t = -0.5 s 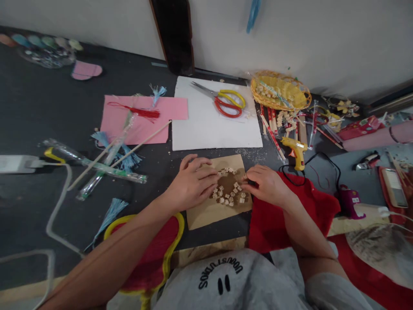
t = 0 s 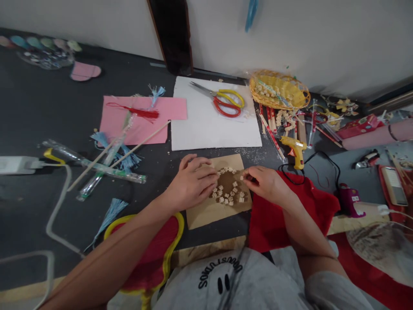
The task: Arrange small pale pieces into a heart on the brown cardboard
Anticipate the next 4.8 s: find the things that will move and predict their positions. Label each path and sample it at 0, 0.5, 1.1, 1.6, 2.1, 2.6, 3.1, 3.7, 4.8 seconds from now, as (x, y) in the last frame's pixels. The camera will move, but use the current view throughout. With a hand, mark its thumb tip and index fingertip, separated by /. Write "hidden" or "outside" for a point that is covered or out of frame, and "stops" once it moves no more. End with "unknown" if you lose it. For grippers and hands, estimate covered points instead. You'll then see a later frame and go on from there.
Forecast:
right hand: (244, 179)/(243, 180) (244, 172)/(243, 170) (241, 176)/(238, 176) (240, 175)/(240, 177) (237, 177)/(238, 175) (239, 183)/(238, 183) (239, 186)/(240, 188) (240, 184)/(243, 183) (246, 195)/(242, 198)

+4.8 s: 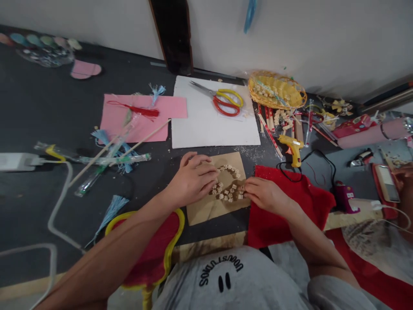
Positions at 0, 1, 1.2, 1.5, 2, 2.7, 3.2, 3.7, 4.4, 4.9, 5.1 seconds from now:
left hand: (215, 179)/(220, 176) (215, 179)/(220, 176) (216, 178)/(219, 177) (198, 162)/(207, 160) (198, 175)/(202, 170) (207, 173)/(208, 169) (208, 172)/(208, 169) (208, 170)/(208, 171) (204, 172)/(204, 172) (203, 173)/(204, 170) (196, 176)/(198, 172)
right hand: (245, 192)/(241, 195) (238, 183)/(238, 184) (241, 183)/(241, 185) (246, 163)/(241, 162) (243, 155)/(238, 153) stops

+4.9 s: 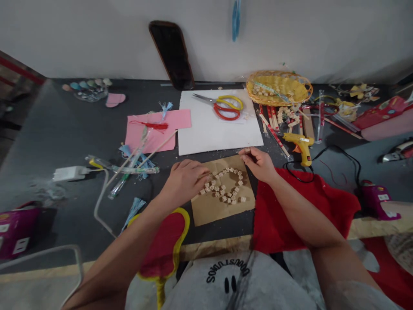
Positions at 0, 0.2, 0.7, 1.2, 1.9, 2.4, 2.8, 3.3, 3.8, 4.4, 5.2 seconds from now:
left hand: (207, 176)/(208, 174) (200, 179)/(203, 175) (201, 178)/(203, 176) (204, 177)/(204, 174) (213, 177)/(217, 174) (215, 175)/(217, 175) (208, 173)/(213, 171) (211, 177)/(215, 174) (212, 174)/(214, 175) (217, 175)/(216, 171) (221, 173)/(222, 172)
right hand: (243, 156)/(238, 155) (243, 156)/(239, 155) (243, 157)/(239, 155) (242, 157)/(239, 155) (243, 156)/(238, 155) (242, 156)/(238, 155) (243, 156)/(238, 155) (226, 178)/(220, 171) (224, 175)/(223, 174) (240, 166)/(229, 166) (236, 169)/(229, 169)

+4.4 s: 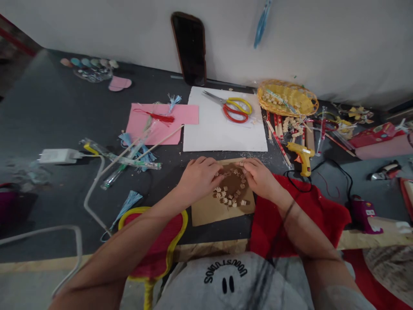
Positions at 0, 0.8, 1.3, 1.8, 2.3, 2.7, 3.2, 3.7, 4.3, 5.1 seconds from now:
left hand: (220, 175)/(219, 172) (224, 174)/(224, 173) (224, 174)/(224, 173) (225, 174)/(225, 173) (225, 174)/(225, 173) (227, 176)/(228, 171) (229, 173)/(230, 172) stops
right hand: (244, 169)/(233, 168) (240, 172)/(232, 171) (235, 172)/(231, 170) (237, 175)/(232, 171) (238, 175)/(234, 172) (237, 177)/(237, 173) (239, 179)/(237, 174) (241, 178)/(237, 173) (246, 177)/(243, 177) (246, 176)/(242, 176)

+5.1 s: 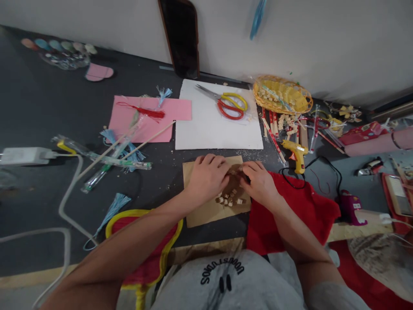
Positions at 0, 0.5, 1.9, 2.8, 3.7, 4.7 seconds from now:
left hand: (227, 173)/(228, 169) (226, 172)/(230, 170) (226, 173)/(227, 170) (231, 175)/(236, 170) (231, 173)/(234, 169) (228, 177)/(236, 179)
right hand: (241, 175)/(238, 175) (240, 177)/(237, 175) (245, 176)/(242, 178) (242, 179)/(243, 179) (245, 178)/(244, 177) (244, 181)/(244, 183)

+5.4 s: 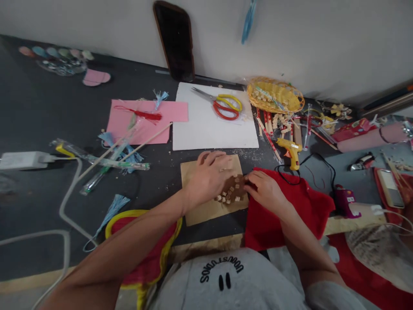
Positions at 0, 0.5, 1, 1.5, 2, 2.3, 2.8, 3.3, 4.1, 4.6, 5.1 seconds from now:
left hand: (225, 174)/(234, 174) (204, 174)/(211, 169) (199, 168)/(208, 167) stops

